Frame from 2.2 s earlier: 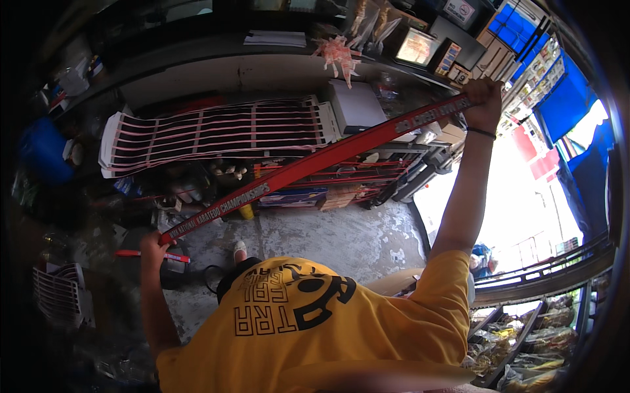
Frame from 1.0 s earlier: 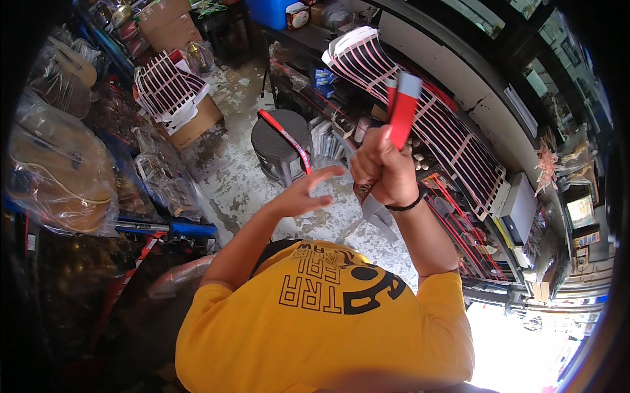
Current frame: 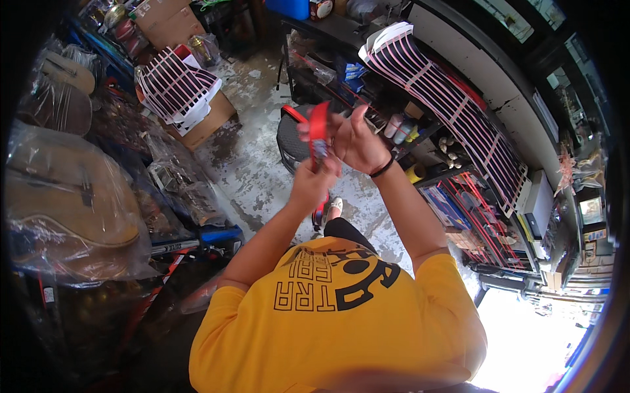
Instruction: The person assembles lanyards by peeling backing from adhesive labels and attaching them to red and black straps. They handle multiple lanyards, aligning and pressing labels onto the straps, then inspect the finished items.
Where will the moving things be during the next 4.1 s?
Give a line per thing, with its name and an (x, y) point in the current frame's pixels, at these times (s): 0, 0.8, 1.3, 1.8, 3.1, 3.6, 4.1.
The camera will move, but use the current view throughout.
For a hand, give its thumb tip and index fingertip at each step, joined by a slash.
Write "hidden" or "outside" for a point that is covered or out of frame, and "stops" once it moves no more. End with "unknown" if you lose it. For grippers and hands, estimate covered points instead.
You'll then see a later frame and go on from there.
red and black printed lanyard straps: (320, 162) (304, 119) (298, 111) (290, 106) (265, 47) (254, 35) (254, 35)
left hand: (328, 156)/(334, 174) (258, 70)/(276, 85) (257, 58)/(265, 70) (285, 66)/(279, 77) (253, 29)/(275, 47) (248, 31)/(275, 41) (245, 35)/(270, 45)
right hand: (366, 109)/(311, 123) (308, 143)/(313, 135) (321, 147)/(322, 138) (306, 143)/(316, 133) (258, 67)/(258, 68) (262, 35)/(264, 18) (259, 40)/(255, 26)

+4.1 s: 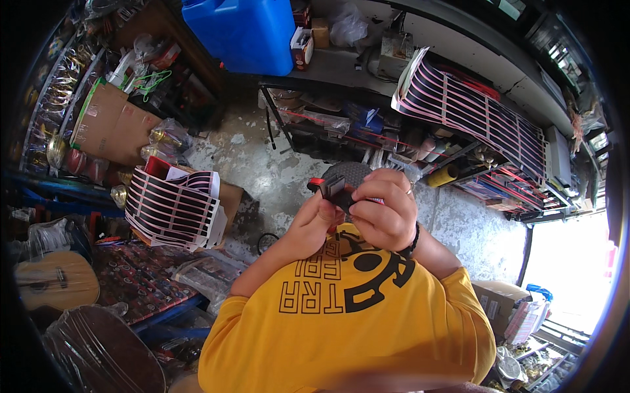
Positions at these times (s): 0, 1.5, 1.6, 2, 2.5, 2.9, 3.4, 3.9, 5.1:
red and black printed lanyard straps: (337, 196) (340, 211) (340, 211) (342, 207) (343, 210) (346, 210) (347, 211) (348, 212) (348, 222)
left hand: (323, 202)/(351, 188) (330, 222)/(355, 201) (330, 221)/(356, 202) (330, 218)/(358, 202) (334, 221)/(361, 204) (335, 222)/(361, 203) (337, 221)/(363, 202) (338, 222)/(364, 203) (334, 211)/(362, 211)
right hand: (358, 210)/(354, 199) (358, 224)/(357, 217) (358, 224)/(357, 215) (362, 219)/(362, 221) (370, 220)/(353, 205) (366, 221)/(362, 218) (367, 221)/(363, 220) (364, 225)/(361, 221) (382, 227)/(368, 226)

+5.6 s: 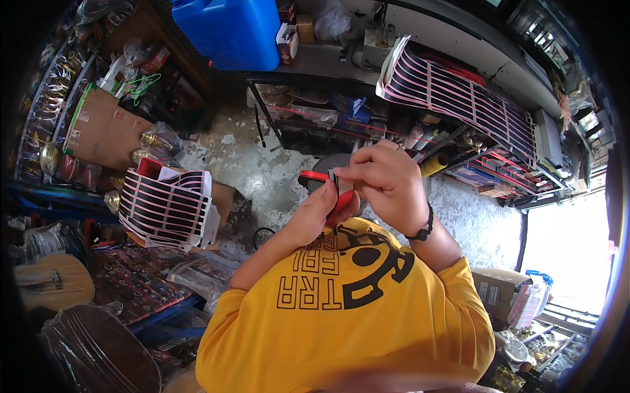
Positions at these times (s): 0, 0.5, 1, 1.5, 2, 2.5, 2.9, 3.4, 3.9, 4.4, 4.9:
red and black printed lanyard straps: (341, 201) (327, 177) (313, 178) (303, 189) (290, 208) (279, 226) (281, 225) (283, 221) (294, 236) (299, 237) (325, 242)
red and black printed lanyard straps: (314, 176) (314, 176) (314, 176) (314, 176) (309, 171) (339, 184) (309, 176) (310, 177) (321, 177) (354, 177) (415, 181)
left hand: (323, 175)/(358, 197) (300, 123)/(335, 149) (278, 136)/(289, 102) (256, 148)/(268, 151) (240, 215)/(249, 222) (232, 242)/(244, 247) (235, 240)/(245, 246) (238, 235)/(248, 239) (262, 222)/(267, 221) (280, 208)/(286, 210) (329, 210)/(335, 211)
right hand: (362, 182)/(344, 172) (330, 124)/(328, 118) (303, 174)/(293, 133) (317, 192)/(291, 155) (311, 176)/(314, 168) (314, 182)/(315, 178) (313, 179)/(317, 178) (314, 184)/(315, 178) (327, 185)/(325, 181) (365, 188)/(360, 179) (411, 189)/(411, 182)

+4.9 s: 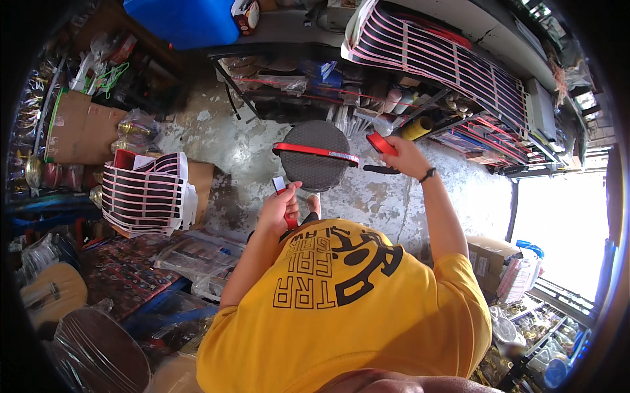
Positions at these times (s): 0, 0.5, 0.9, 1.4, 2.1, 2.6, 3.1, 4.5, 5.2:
red and black printed lanyard straps: (290, 218) (376, 231) (390, 239) (395, 247) (398, 256) (397, 260) (424, 281) (428, 277) (420, 273)
red and black printed lanyard straps: (386, 149) (391, 210) (390, 209) (400, 217) (396, 221) (395, 225) (414, 231) (437, 246) (431, 243)
left hand: (292, 185)/(300, 185) (392, 194)/(398, 196) (386, 191)/(392, 183) (398, 210)/(398, 191) (385, 222)/(380, 195) (374, 226)/(370, 198) (434, 262)/(433, 244) (444, 274)/(444, 270) (434, 272)/(430, 271)
right hand: (383, 158)/(383, 150) (391, 233)/(392, 219) (409, 261)/(408, 249) (427, 263)/(425, 253) (430, 262)/(427, 254) (430, 260)/(426, 249) (448, 243)/(454, 225) (467, 280)/(471, 274) (462, 292)/(465, 294)

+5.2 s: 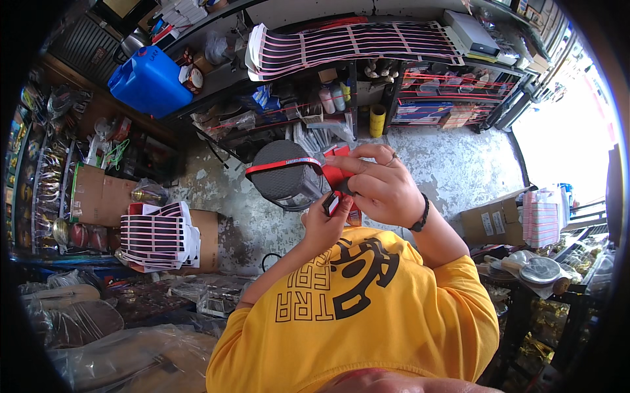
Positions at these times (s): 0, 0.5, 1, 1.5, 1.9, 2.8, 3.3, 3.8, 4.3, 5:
red and black printed lanyard straps: (333, 204) (337, 205) (343, 207) (345, 208) (344, 210) (343, 208) (343, 209) (342, 211) (342, 213) (348, 212)
red and black printed lanyard straps: (339, 175) (350, 178) (354, 176) (358, 177) (358, 180) (354, 174) (345, 179) (343, 173) (350, 183) (355, 184)
left hand: (348, 199)/(349, 202) (355, 201)/(358, 190) (358, 199)/(362, 185) (360, 201)/(362, 186) (360, 203)/(364, 187) (356, 202)/(356, 195) (353, 209)/(355, 187) (351, 207)/(354, 183) (352, 204)/(359, 194) (357, 207)/(362, 196)
right hand: (358, 191)/(356, 188) (374, 186)/(362, 163) (378, 179)/(377, 168) (379, 176)/(380, 171) (380, 177)/(378, 173) (337, 186)/(346, 137) (335, 190)/(350, 145) (342, 185)/(341, 144) (363, 181)/(340, 154) (366, 178)/(358, 166)

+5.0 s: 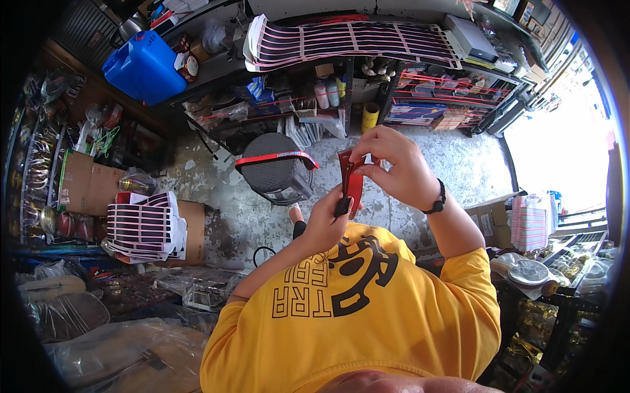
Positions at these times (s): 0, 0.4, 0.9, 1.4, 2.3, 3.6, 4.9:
red and black printed lanyard straps: (343, 206) (342, 206) (342, 207) (346, 209) (351, 220) (351, 212) (335, 201)
red and black printed lanyard straps: (352, 178) (351, 178) (351, 179) (355, 181) (363, 194) (360, 185) (337, 170)
left hand: (351, 201)/(357, 191) (353, 200)/(358, 191) (350, 203)/(357, 191) (350, 210)/(356, 201) (353, 224)/(364, 204) (356, 212)/(362, 199) (344, 197)/(346, 183)
right hand: (365, 172)/(358, 158) (366, 172)/(360, 164) (367, 173)/(358, 162) (366, 176)/(355, 164) (375, 185)/(370, 177) (373, 170)/(365, 162) (331, 159)/(338, 122)

